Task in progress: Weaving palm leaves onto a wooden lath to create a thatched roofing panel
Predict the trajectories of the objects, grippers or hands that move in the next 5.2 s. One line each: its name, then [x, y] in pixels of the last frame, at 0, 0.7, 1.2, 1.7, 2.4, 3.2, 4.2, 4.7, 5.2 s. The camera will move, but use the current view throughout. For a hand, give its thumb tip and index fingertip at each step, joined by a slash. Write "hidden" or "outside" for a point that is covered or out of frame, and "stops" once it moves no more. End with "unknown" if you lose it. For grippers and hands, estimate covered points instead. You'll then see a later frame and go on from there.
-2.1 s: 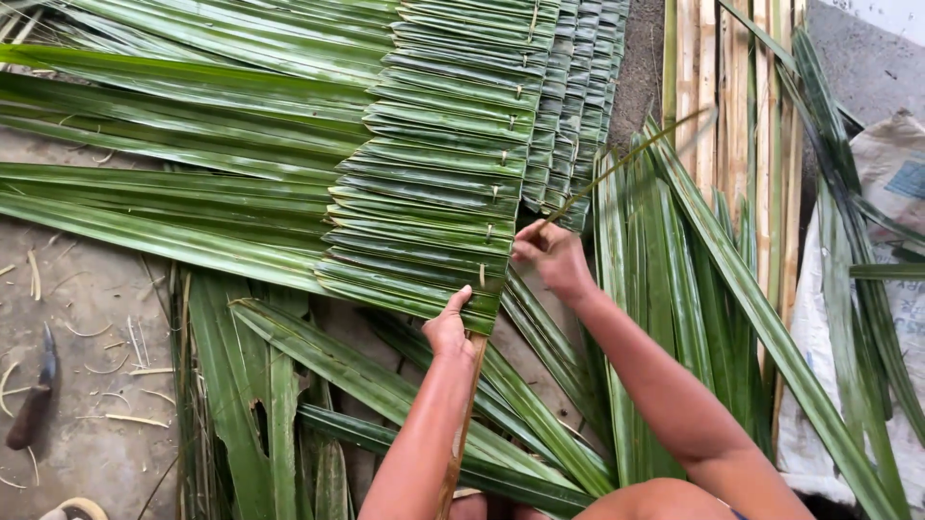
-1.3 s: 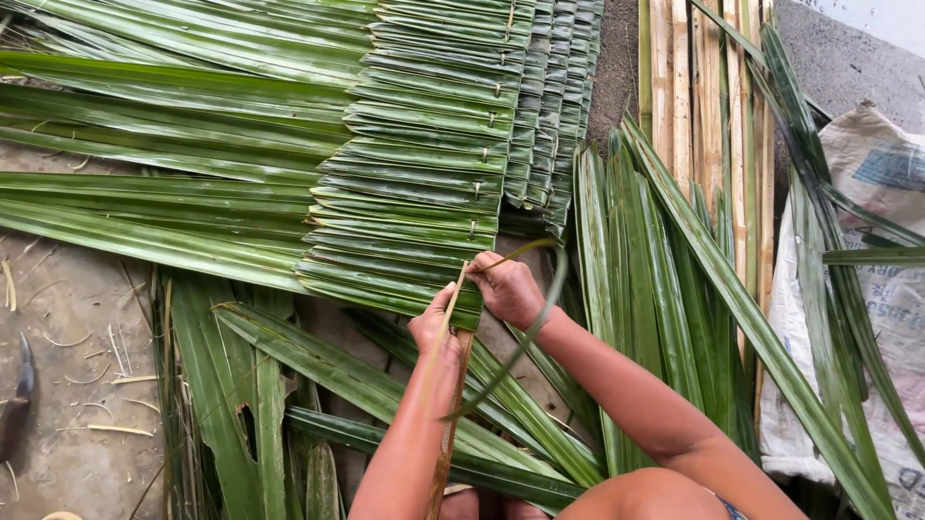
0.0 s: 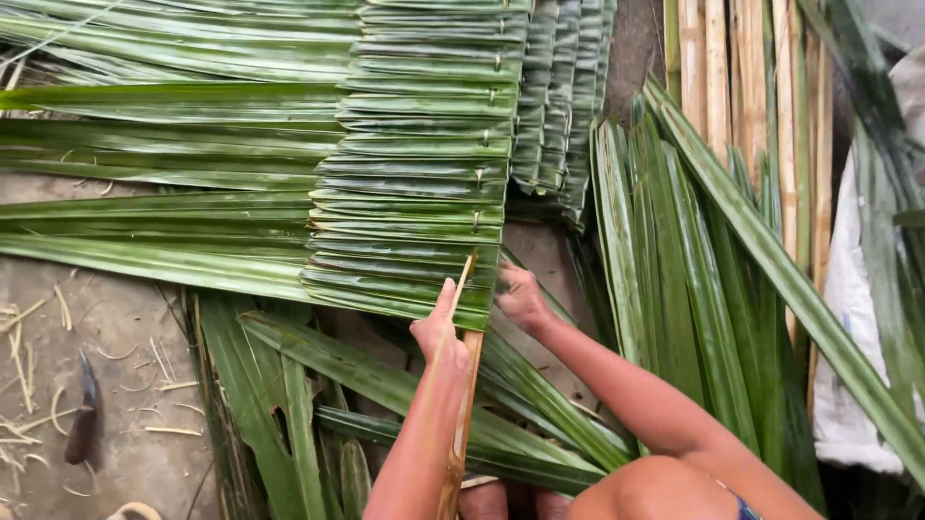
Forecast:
palm thatch panel on wooden lath: [416, 162] [431, 151] [428, 156] [432, 159] [424, 159] [377, 160] [389, 150] [403, 159] [457, 157]
thin stitching strip: [457, 296] [389, 375] [379, 370] [395, 385] [436, 341] hidden [483, 249] [437, 242] [383, 318]
left hand: [459, 270]/[446, 292] [444, 268]/[424, 302] [448, 277]/[436, 299] [451, 277]/[433, 285] [448, 281]/[442, 289] [454, 276]/[451, 290] [445, 278]/[432, 286] [450, 286]/[462, 306] [463, 296]/[477, 310]
right hand: [488, 291]/[483, 287] [479, 288]/[484, 292] [473, 291]/[477, 291] [473, 298]/[486, 297] [467, 309]/[470, 298] unknown

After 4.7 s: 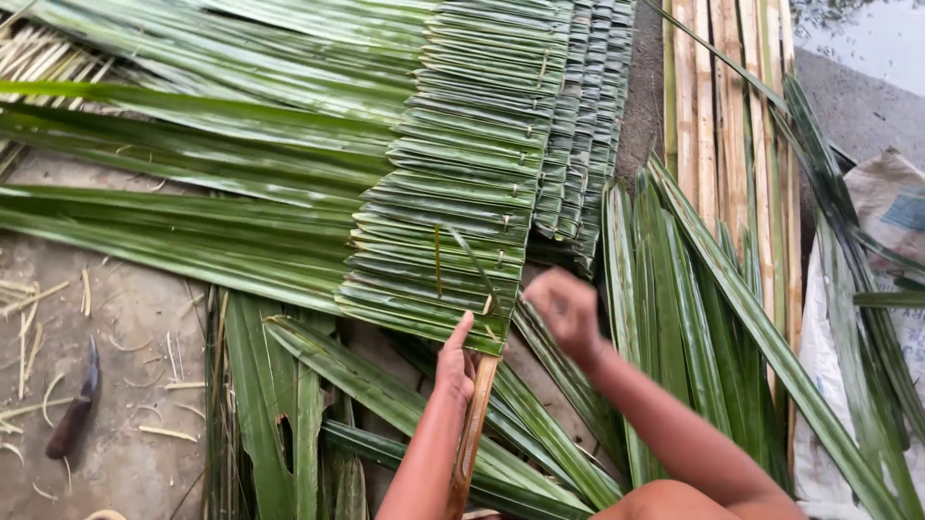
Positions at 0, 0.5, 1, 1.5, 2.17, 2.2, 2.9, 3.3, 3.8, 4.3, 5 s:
palm thatch panel on wooden lath: [455, 181] [540, 183] [592, 179] [707, 180] [797, 119] [818, 114] [812, 165] [916, 217] stops
thin stitching strip: [470, 260] [417, 324] [463, 273] [476, 268] [525, 290] stops
long green palm leaves (pair): [773, 347] [773, 347] [773, 347] [773, 347] [773, 347] [773, 347] [773, 347] [773, 347] [773, 347] [773, 347] outside
left hand: [471, 308]/[478, 330] [479, 321]/[491, 337] [480, 329]/[476, 350] [452, 383]/[491, 343] [424, 363]/[459, 381] [425, 363]/[461, 380] [504, 354]/[513, 363] [401, 356]/[399, 345] outside [682, 451]/[663, 415] [680, 438]/[663, 403]
right hand: [524, 288]/[521, 292] [487, 394]/[482, 387] [451, 344]/[475, 368] [453, 433]/[456, 411] [508, 298]/[499, 247] [512, 294]/[505, 241] [626, 440]/[617, 425] [669, 493]/[662, 476] [679, 402]/[709, 390] [764, 399]/[804, 379] outside

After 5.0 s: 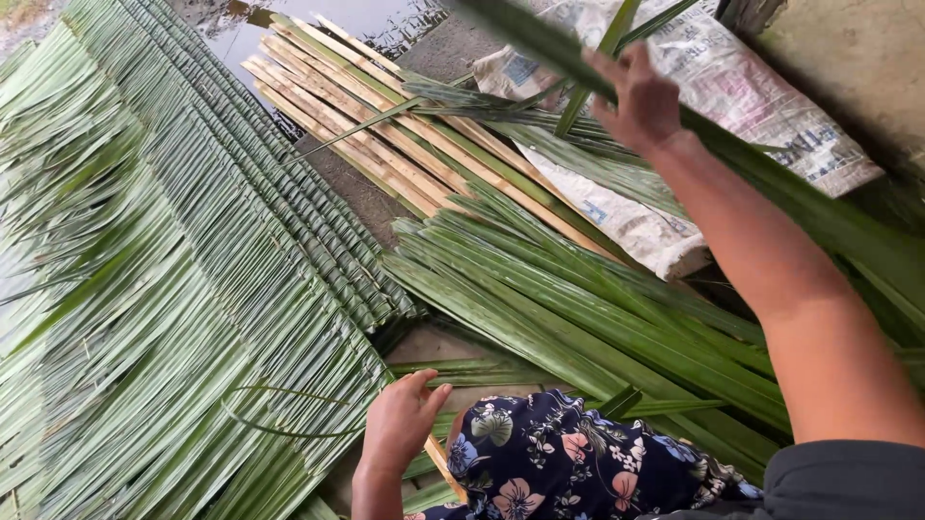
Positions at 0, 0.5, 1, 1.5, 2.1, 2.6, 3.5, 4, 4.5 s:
long green palm leaves (pair): [723, 144] [695, 277] [696, 318] [637, 324] [536, 303] [521, 323] [485, 339] [484, 342] [294, 391]
left hand: [445, 392]/[433, 379] [444, 392]/[429, 380] [446, 387]/[432, 376] [435, 386]/[424, 377] [406, 325]/[394, 327] [374, 313]/[372, 316] [382, 325]/[380, 321] [378, 324]/[368, 319] [226, 470]/[176, 492]
right hand: [598, 93]/[584, 53] [628, 257]/[596, 243] [614, 333]/[610, 269] [517, 342]/[507, 305] [494, 297]/[497, 289] [456, 303]/[455, 274] [416, 344]/[421, 328] [415, 348]/[420, 330] [362, 386]/[351, 372]

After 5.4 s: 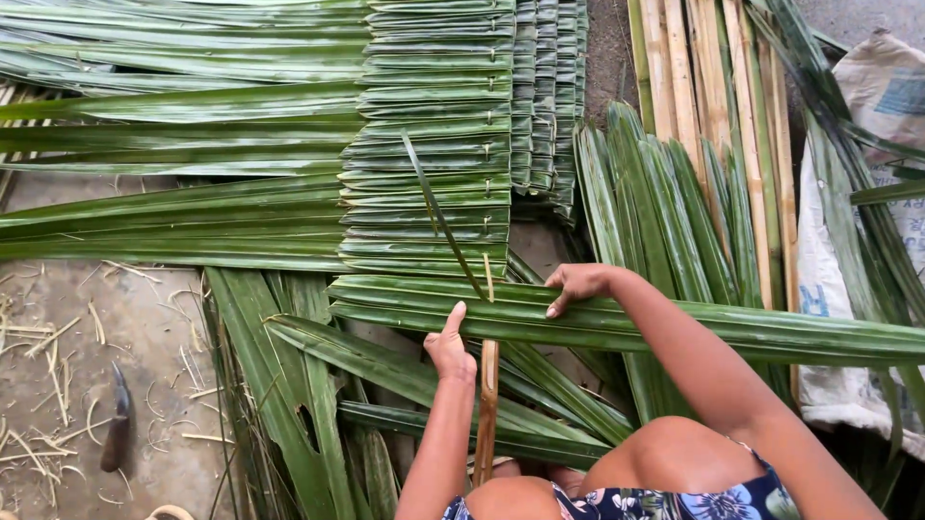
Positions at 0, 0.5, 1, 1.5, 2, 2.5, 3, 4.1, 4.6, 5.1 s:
long green palm leaves (pair): [636, 324] [639, 325] [638, 320] [642, 323] [645, 313] [646, 315] [652, 310] [648, 313] [628, 306] [433, 300]
left hand: [461, 308]/[448, 317] [467, 304]/[458, 307] [479, 302]/[459, 301] [480, 300]/[459, 300] [482, 295]/[460, 293] [478, 295]/[459, 295] [475, 294]/[459, 297] [476, 294]/[466, 298] [464, 294]/[464, 308] [388, 310]/[408, 287]
right hand: [550, 320]/[546, 310] [551, 318]/[549, 311] [556, 316]/[552, 309] [557, 316]/[553, 304] [533, 315]/[545, 291] [502, 304]/[516, 299] [500, 298]/[522, 298] [483, 300]/[514, 303] [481, 299]/[488, 290] [480, 292]/[487, 283]

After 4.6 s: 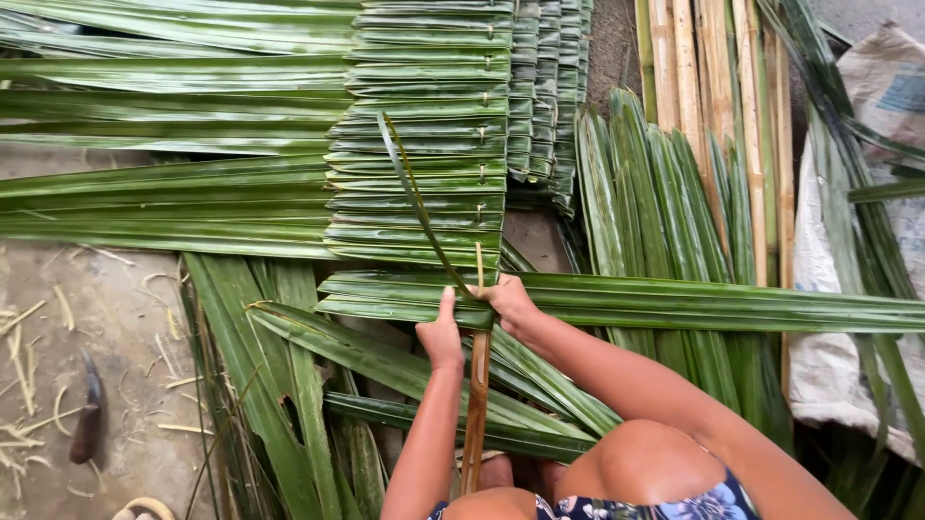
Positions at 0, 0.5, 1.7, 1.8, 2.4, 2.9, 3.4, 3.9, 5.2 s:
palm thatch panel on wooden lath: [419, 137] [424, 139] [426, 146] [424, 146] [428, 157] [435, 153] [445, 140] [437, 140] [419, 141]
long green palm leaves (pair): [614, 302] [415, 292] [332, 280] [334, 287] [332, 293] [333, 292] [328, 303] [330, 283] [313, 266]
left hand: [448, 286]/[448, 300] [367, 303]/[389, 277] [459, 279]/[454, 287] [456, 278]/[452, 286] [454, 280]/[454, 291] [454, 282]/[454, 296] [452, 284]/[462, 297] [443, 274]/[443, 292] [441, 265]/[429, 271]
right hand: [465, 291]/[473, 282] [465, 283]/[472, 274] [469, 288]/[476, 278] [474, 287]/[484, 276] [504, 265]/[493, 259] [494, 332]/[502, 349] [498, 314]/[498, 337] [489, 318]/[493, 330] [470, 259]/[475, 262]

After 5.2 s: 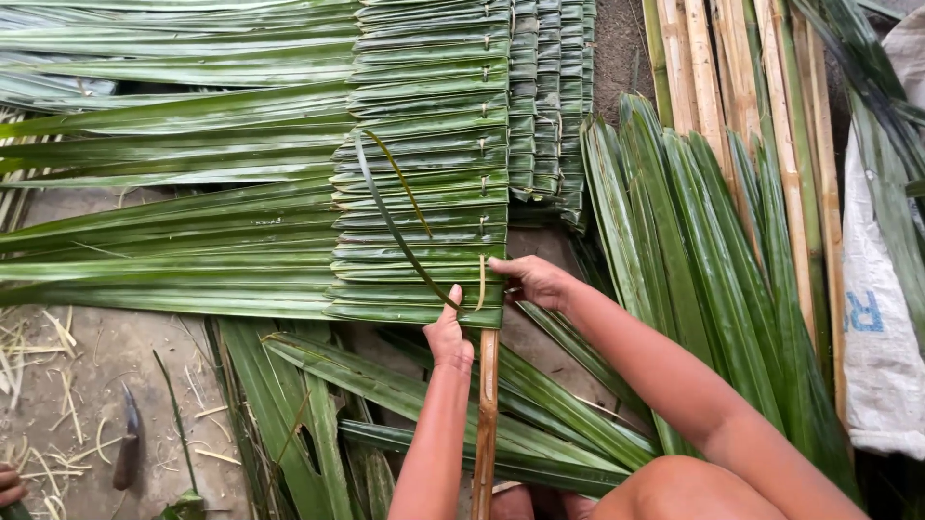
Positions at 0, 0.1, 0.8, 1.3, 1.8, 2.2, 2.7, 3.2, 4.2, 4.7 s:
thin stitching strip: [393, 231] [393, 231] [393, 231] [393, 231] [397, 226] [589, 265] [541, 414] [476, 424] [448, 370] [439, 322]
long green palm leaves (pair): [332, 289] [332, 289] [331, 284] [329, 281] [324, 279] [328, 283] [331, 284] [330, 284] [318, 288] [309, 286]
right hand: [485, 274]/[491, 277] [491, 271]/[495, 273] [470, 273]/[475, 272] [485, 226]/[489, 202] [410, 213]/[420, 208] [486, 250]/[491, 251] [481, 271]/[484, 272] [481, 272]/[481, 276] [480, 283]/[475, 274] [477, 299]/[478, 304]

